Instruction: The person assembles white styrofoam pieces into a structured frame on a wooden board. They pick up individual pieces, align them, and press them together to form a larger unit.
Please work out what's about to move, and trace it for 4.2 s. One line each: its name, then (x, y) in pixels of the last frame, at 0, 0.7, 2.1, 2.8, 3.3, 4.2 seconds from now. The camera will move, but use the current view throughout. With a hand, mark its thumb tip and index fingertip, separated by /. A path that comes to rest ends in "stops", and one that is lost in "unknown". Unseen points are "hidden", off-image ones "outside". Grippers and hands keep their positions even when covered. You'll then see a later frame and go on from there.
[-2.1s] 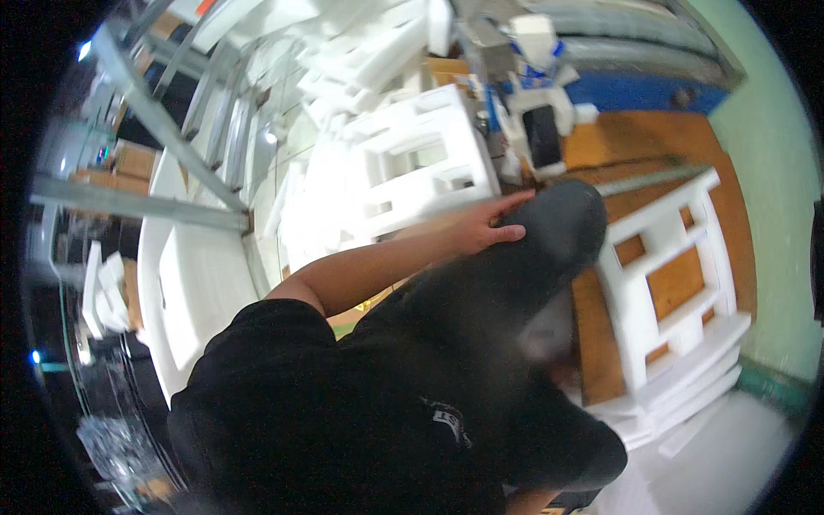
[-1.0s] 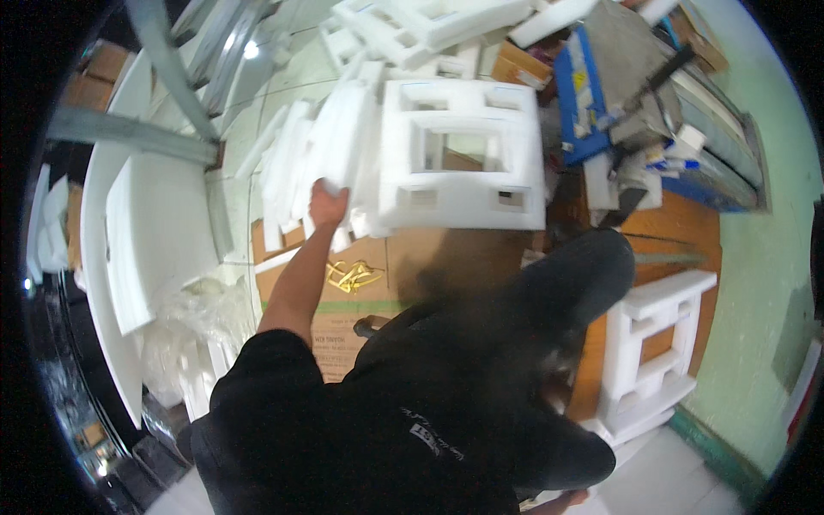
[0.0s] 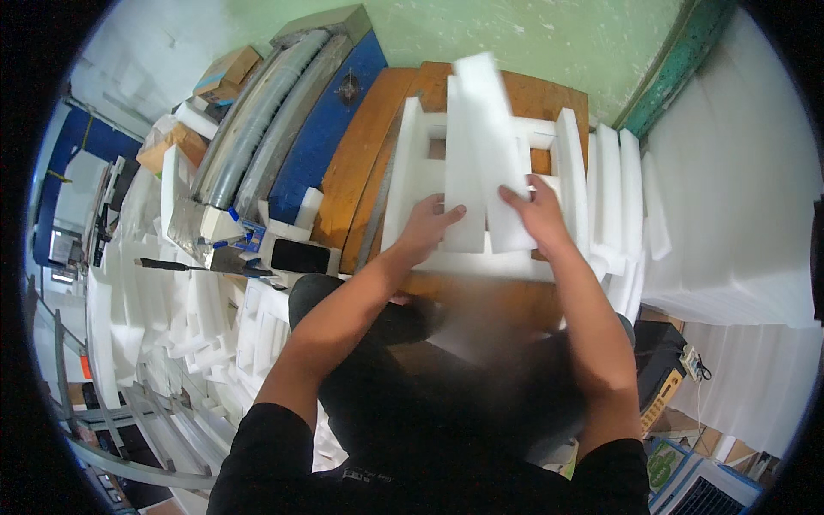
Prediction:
long white foam strip: (493, 152) (514, 136) (250, 128) (239, 99) (246, 102) (247, 45)
long white foam strip: (462, 165) (484, 135) stops
left hand: (465, 210)/(456, 202) (517, 320)/(509, 302) (542, 314)/(558, 299) (538, 306)/(550, 293) stops
right hand: (501, 190)/(514, 181) (532, 187)/(546, 160) (281, 126)/(261, 108) (232, 99)/(223, 84) (266, 101)/(254, 81) (245, 70)/(262, 56)

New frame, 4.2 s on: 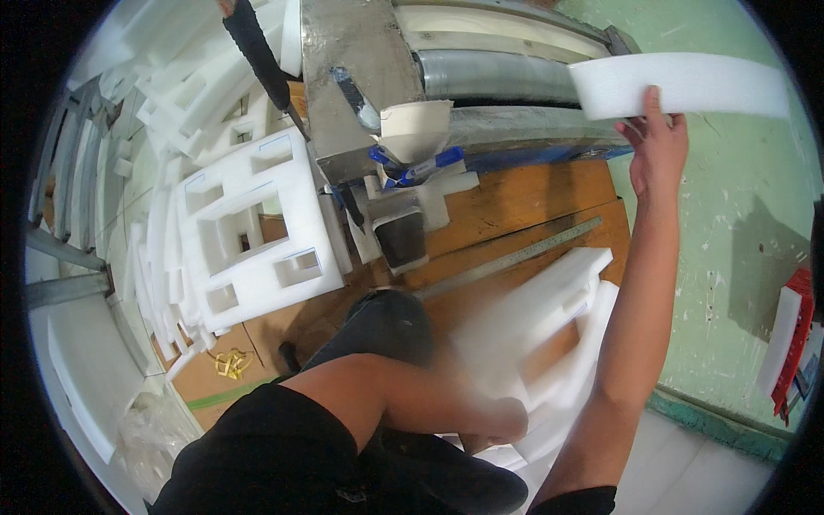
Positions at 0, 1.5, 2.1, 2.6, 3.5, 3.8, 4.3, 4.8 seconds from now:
white foam frame with cutouts: (543, 348) (543, 348) (543, 348) (543, 348) (543, 348) (536, 343) (540, 351) (550, 332)
long white foam strip: (682, 85) (685, 176) (652, 328) (699, 165) (644, 90) (704, 267) (634, 427) (521, 371)
left hand: (484, 436)/(495, 432) (578, 364)/(587, 354) (590, 190)/(622, 194) (556, 170)/(567, 171) (576, 198)/(580, 199) (567, 309)/(560, 286) (465, 324)/(506, 282) (506, 275)/(499, 254)
right hand: (654, 89)/(655, 91) (688, 179)/(669, 152) (641, 399)/(648, 382) (627, 152)/(638, 146) (607, 70)/(595, 67) (708, 286)/(696, 256) (594, 434)/(604, 419) (513, 424)/(535, 404)

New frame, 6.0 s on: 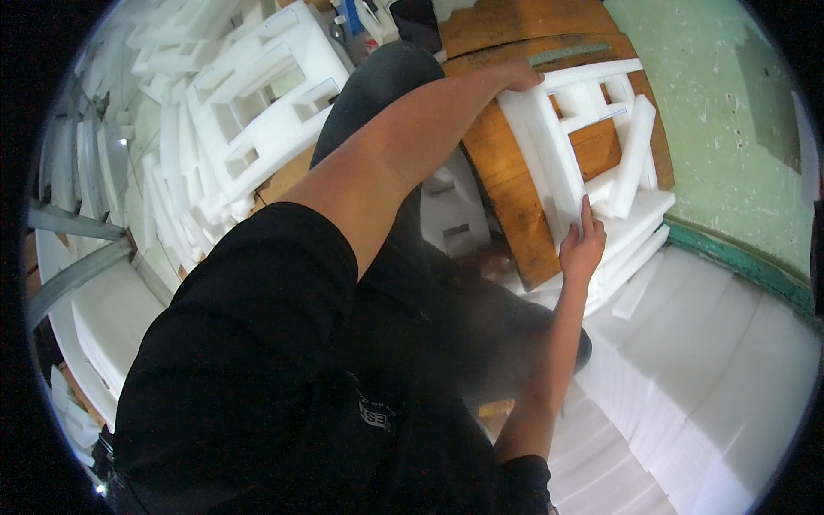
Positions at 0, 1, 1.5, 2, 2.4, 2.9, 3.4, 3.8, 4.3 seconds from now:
white foam frame with cutouts: (586, 139) (590, 139) (597, 151) (595, 158) (583, 152) (578, 152) (574, 152) (564, 153) (556, 162)
left hand: (549, 81)/(526, 76) (547, 108)/(534, 81) (556, 186)/(597, 191) (559, 207)/(578, 237) (558, 194)/(581, 223) (557, 192)/(577, 221) (555, 211)/(583, 219) (559, 225)/(576, 219) (564, 227)/(581, 221)
right hand: (574, 229)/(586, 196) (572, 214)/(581, 184) (618, 238)/(628, 234) (591, 232)/(612, 231) (591, 228)/(612, 227) (592, 227)/(612, 226) (590, 240)/(604, 237) (563, 240)/(564, 248) (565, 240)/(561, 252)

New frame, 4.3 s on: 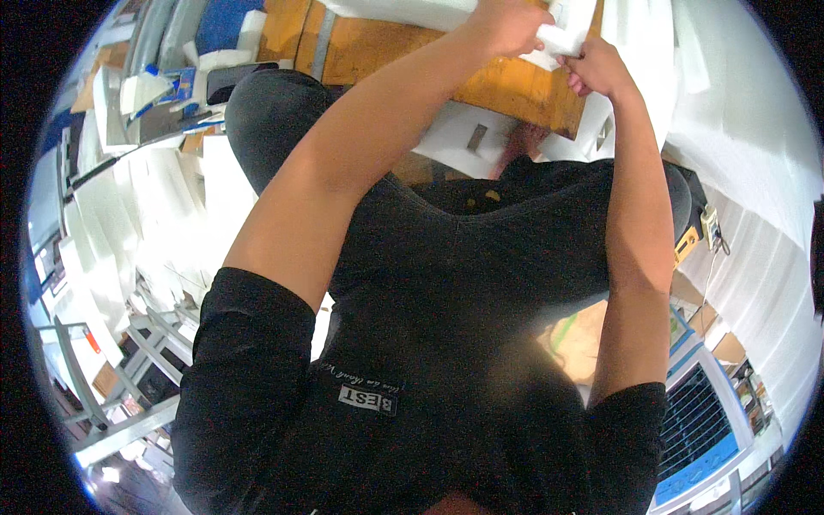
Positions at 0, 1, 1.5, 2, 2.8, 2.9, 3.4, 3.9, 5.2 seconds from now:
white foam frame with cutouts: (451, 6) outside outside outside outside outside outside outside outside
long white foam strip: (444, 10) (467, 4) (474, 4) (490, 17) (481, 21) (478, 18) (482, 20) (477, 22) (497, 30)
left hand: (538, 47)/(549, 26) (469, 4)/outside (467, 4)/outside outside/(358, 2) outside outside outside outside outside/(375, 1)
right hand: (558, 57)/(571, 72) (531, 18)/outside (517, 17)/outside (548, 41)/(562, 20) (466, 25)/(486, 0) (469, 22)/outside outside outside (589, 38)/(636, 64)

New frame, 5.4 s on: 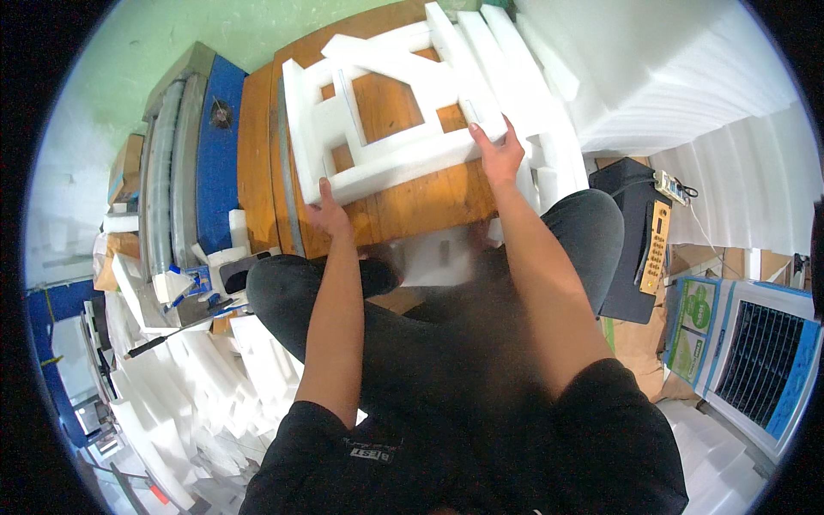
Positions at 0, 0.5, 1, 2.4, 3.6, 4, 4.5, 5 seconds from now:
white foam frame with cutouts: (390, 106) (390, 109) (389, 108) (378, 117) (381, 115) (381, 111) (380, 115) (374, 114)
long white foam strip: (406, 164) (405, 163) (405, 162) (397, 166) (394, 168) (393, 165) (396, 163) (390, 168)
left hand: (322, 179)/(314, 184) (324, 178)/(318, 184) (327, 176)/(319, 184) (341, 166)/(322, 174) (413, 133)/(401, 118) (412, 131)/(395, 114) (306, 179)/(303, 176) (338, 173)/(317, 178)
right hand: (470, 128)/(502, 117) (472, 125)/(504, 121) (476, 121)/(506, 117) (413, 130)/(428, 97) unknown

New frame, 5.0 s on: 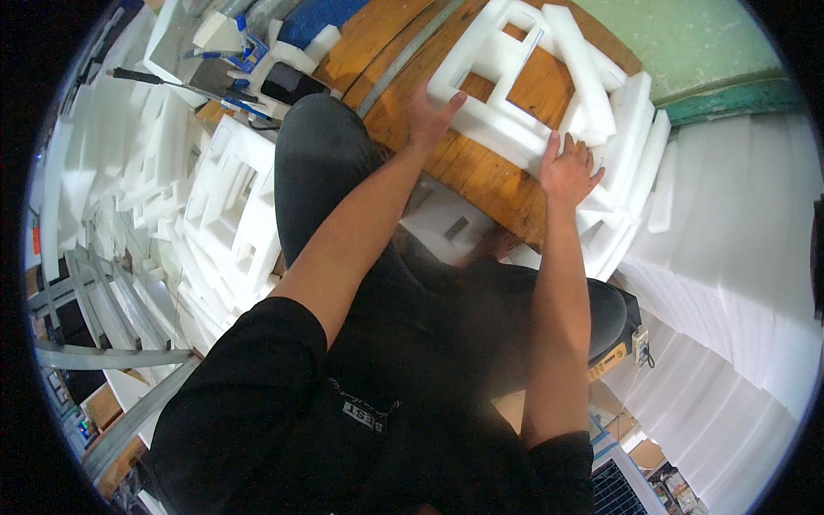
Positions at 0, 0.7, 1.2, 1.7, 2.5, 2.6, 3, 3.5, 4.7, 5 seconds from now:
white foam frame with cutouts: (538, 90) (537, 91) (550, 94) (546, 93) (545, 90) (545, 92) (549, 93) (545, 93) (561, 117) (480, 111)
long white foam strip: (502, 135) (505, 138) (523, 149) (524, 151) (520, 147) (519, 147) (526, 149) (524, 148) (559, 199) hidden
left hand: (464, 95)/(438, 78) (462, 94)/(437, 78) (454, 90)/(431, 73) (454, 92)/(431, 77) (456, 93)/(432, 77) (456, 93)/(432, 77) (470, 94)/(438, 76) (492, 114)/(440, 83) (429, 122)/(451, 134) (362, 79)/(406, 91)
right hand: (555, 136)/(571, 136) (553, 137)/(568, 139) (630, 173)/(637, 176) (644, 202)/(618, 172) (592, 182)/(619, 172) (588, 183)/(619, 171) (595, 179)/(634, 183) (543, 133)/(569, 122) (467, 106)/(498, 95) (520, 165)/(544, 108)

